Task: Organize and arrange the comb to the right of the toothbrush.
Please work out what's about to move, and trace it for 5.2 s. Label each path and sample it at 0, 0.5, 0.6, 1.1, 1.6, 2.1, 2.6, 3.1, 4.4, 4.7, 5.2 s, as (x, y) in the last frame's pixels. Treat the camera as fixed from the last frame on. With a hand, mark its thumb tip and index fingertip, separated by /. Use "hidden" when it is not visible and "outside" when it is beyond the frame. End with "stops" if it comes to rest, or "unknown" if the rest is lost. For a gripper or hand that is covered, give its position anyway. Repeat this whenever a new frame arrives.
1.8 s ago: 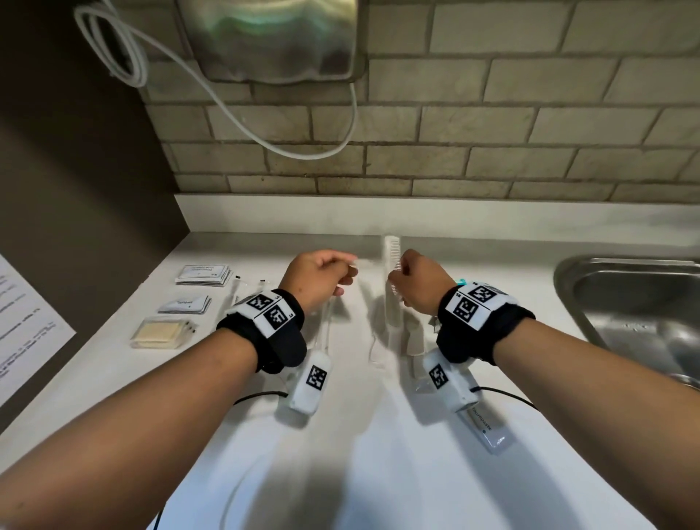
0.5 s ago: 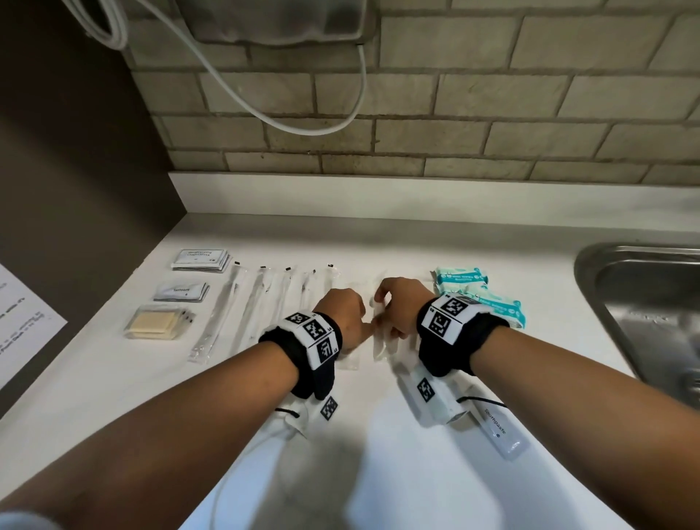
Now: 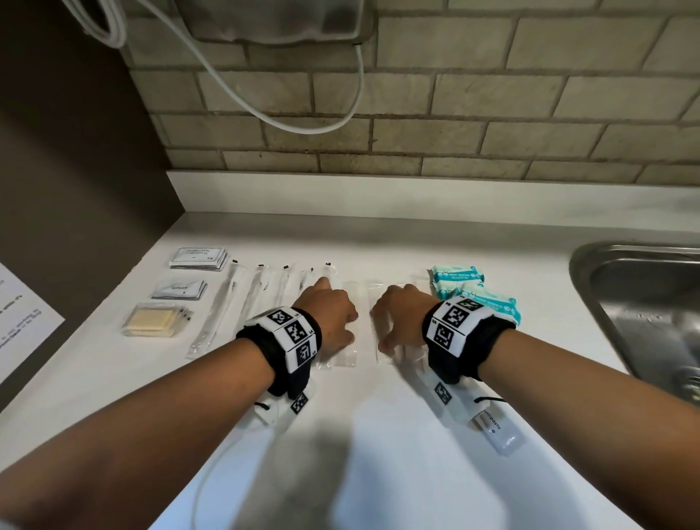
white comb in clear wrapper: hidden hidden hidden hidden (421, 324) (425, 324) (442, 334) (449, 329) hidden hidden hidden
left hand: (352, 336)/(354, 316) (353, 340)/(337, 333) (353, 340)/(338, 332) (358, 332)/(357, 307) (417, 349)/(410, 314) (407, 337)/(402, 310) (424, 348)/(415, 321) (426, 350)/(412, 325) (403, 342)/(399, 312) (380, 338)/(378, 310) (375, 345)/(375, 319)
right hand: (383, 348)/(382, 323) (368, 349)/(374, 335) (368, 348)/(374, 334) (367, 335)/(369, 311) (427, 354)/(424, 345) (420, 352)/(417, 352) (441, 355)/(440, 340) (451, 349)/(450, 332) (416, 354)/(418, 337) (400, 345)/(400, 318) (400, 355)/(401, 341)

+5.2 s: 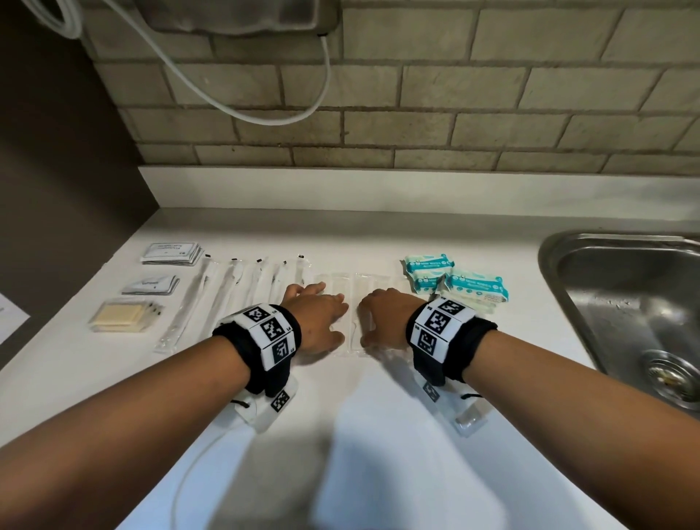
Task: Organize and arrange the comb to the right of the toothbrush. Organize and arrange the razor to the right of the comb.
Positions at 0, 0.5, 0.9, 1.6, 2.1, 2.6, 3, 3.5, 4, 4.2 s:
left hand: (344, 334)/(346, 309) (343, 324)/(347, 299) (330, 328)/(318, 317) (331, 327)/(318, 312) (350, 331)/(343, 312) (367, 326)/(363, 296) (397, 341)/(385, 311) (395, 340)/(385, 312) (400, 334)/(392, 309) (417, 335)/(406, 329)
right hand: (367, 343)/(370, 329) (361, 340)/(363, 311) (343, 339)/(345, 319) (338, 340)/(343, 320) (367, 332)/(365, 311) (386, 327)/(383, 314) (401, 334)/(397, 331) (410, 345)/(409, 339) (412, 331)/(400, 308) (428, 304)/(418, 286)

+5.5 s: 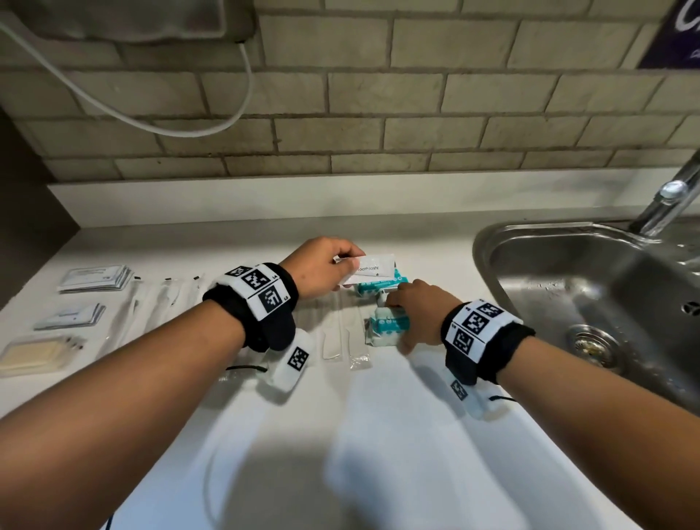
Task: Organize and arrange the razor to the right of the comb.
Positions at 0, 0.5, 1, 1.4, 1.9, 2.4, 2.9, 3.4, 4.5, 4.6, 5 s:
white toothpaste sachet: (370, 269) hidden hidden hidden hidden hidden hidden hidden (73, 313) stops
teal mini wipes pack: (383, 281) (383, 281) (383, 281) (383, 281) (383, 281) (383, 281) (383, 281) (383, 281) (407, 260) (410, 258) (426, 263)
teal mini wipes pack: (377, 290) (377, 290) (377, 290) (377, 290) (377, 290) (377, 290) (377, 290) (377, 290) (407, 275) (410, 273) (430, 278)
teal mini wipes pack: (392, 323) (412, 325) (412, 325) (412, 325) (412, 325) (412, 325) (412, 325) (412, 325) (431, 319) (432, 318) (441, 281)

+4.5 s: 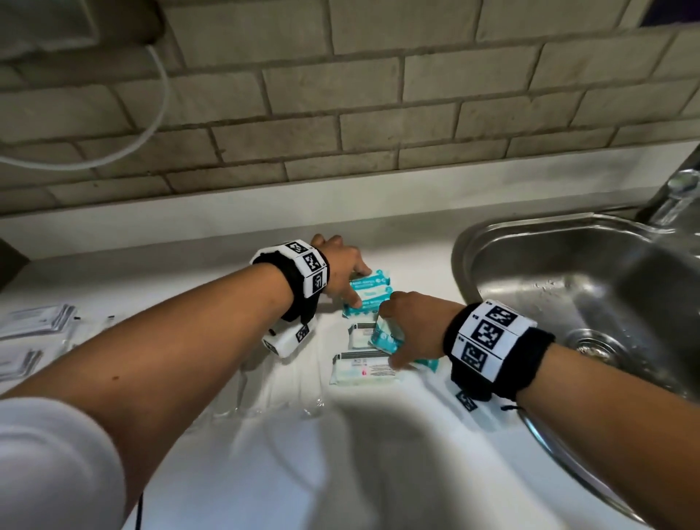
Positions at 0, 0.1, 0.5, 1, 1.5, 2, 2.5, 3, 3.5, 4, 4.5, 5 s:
teal mini wipes pack: (369, 281) (369, 280) (371, 299) (371, 299) (371, 299) (371, 299) (371, 299) (371, 299) (364, 282) stops
teal mini wipes pack: (369, 299) (369, 299) (377, 318) (377, 318) (377, 318) (377, 318) (377, 318) (377, 318) (374, 305) (365, 304) stops
teal mini wipes pack: (363, 335) (363, 335) (363, 335) (363, 335) (383, 316) (382, 337) (387, 337) (385, 341) (380, 334) stops
teal mini wipes pack: (363, 368) (363, 368) (372, 370) (366, 351) (367, 348) (347, 305) (339, 297) (376, 363) stops
teal mini wipes pack: (400, 345) (401, 345) (404, 307) (411, 417) (404, 417) stops
left hand: (364, 306)/(368, 276) (368, 299)/(370, 273) (375, 390)/(369, 343) (368, 348)/(364, 347) (373, 329)/(364, 340) (336, 289)/(337, 294) (326, 279)/(334, 285) (372, 341)/(357, 328) (344, 277)/(340, 265) (338, 285)/(343, 277) (345, 293)/(347, 274) (345, 292)/(346, 274)
right hand: (384, 362)/(381, 321) (388, 360)/(381, 317) (386, 323)/(390, 276) (405, 455)/(390, 403) (399, 336)/(386, 313) (396, 346)/(393, 318) (406, 310)/(405, 320) (391, 328)/(408, 322) (375, 294)/(391, 263) (363, 306)/(378, 275) (366, 304)/(381, 278) (365, 303)/(381, 281)

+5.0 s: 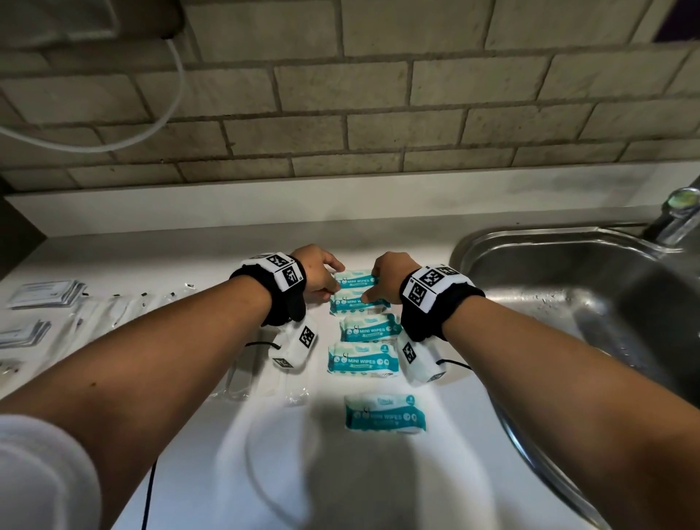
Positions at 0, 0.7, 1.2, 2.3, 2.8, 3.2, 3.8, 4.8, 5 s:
teal mini wipes pack: (357, 302) (345, 302) (343, 298) (353, 301) (356, 301) (362, 302) (363, 301) (355, 301) (354, 300)
teal mini wipes pack: (369, 327) (369, 327) (344, 323) (345, 323) (345, 323) (360, 324) stops
teal mini wipes pack: (384, 413) (384, 413) (384, 413) (384, 413) (384, 413) (380, 412) (360, 380) stops
left hand: (340, 288)/(343, 271) (346, 302)/(356, 280) (343, 301)/(355, 282) (347, 309)/(362, 288) (348, 309)/(361, 289) (355, 338)/(368, 298) (353, 333)/(369, 302) (332, 291)/(329, 298) (340, 288)/(334, 295)
right hand: (359, 300)/(377, 280) (354, 360)/(349, 325) (348, 352)/(343, 319) (364, 354)/(346, 341) (365, 354)/(345, 340) (375, 443)/(355, 401) (354, 393)/(331, 370) (361, 290)/(380, 295) (362, 294)/(382, 293)

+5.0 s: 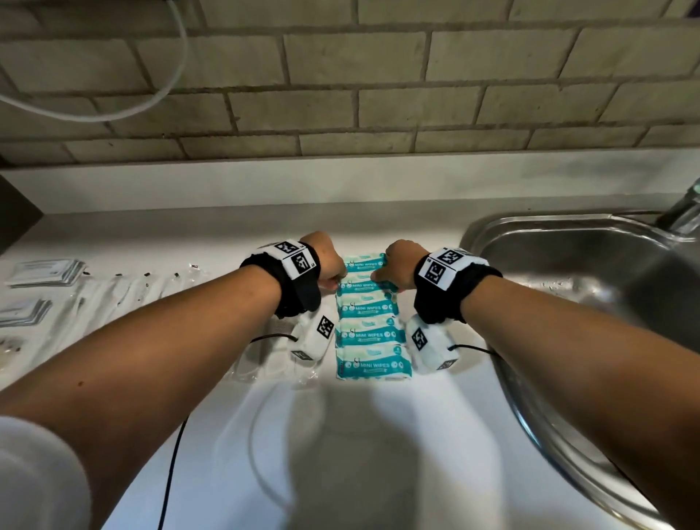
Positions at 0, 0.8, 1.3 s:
teal mini wipes pack: (370, 331) (369, 338) (366, 352)
left hand: (349, 271)/(342, 278) (354, 307)/(342, 307) (359, 351)/(355, 341)
right hand: (371, 277)/(392, 277) (374, 324)/(391, 308) (371, 364)/(386, 336)

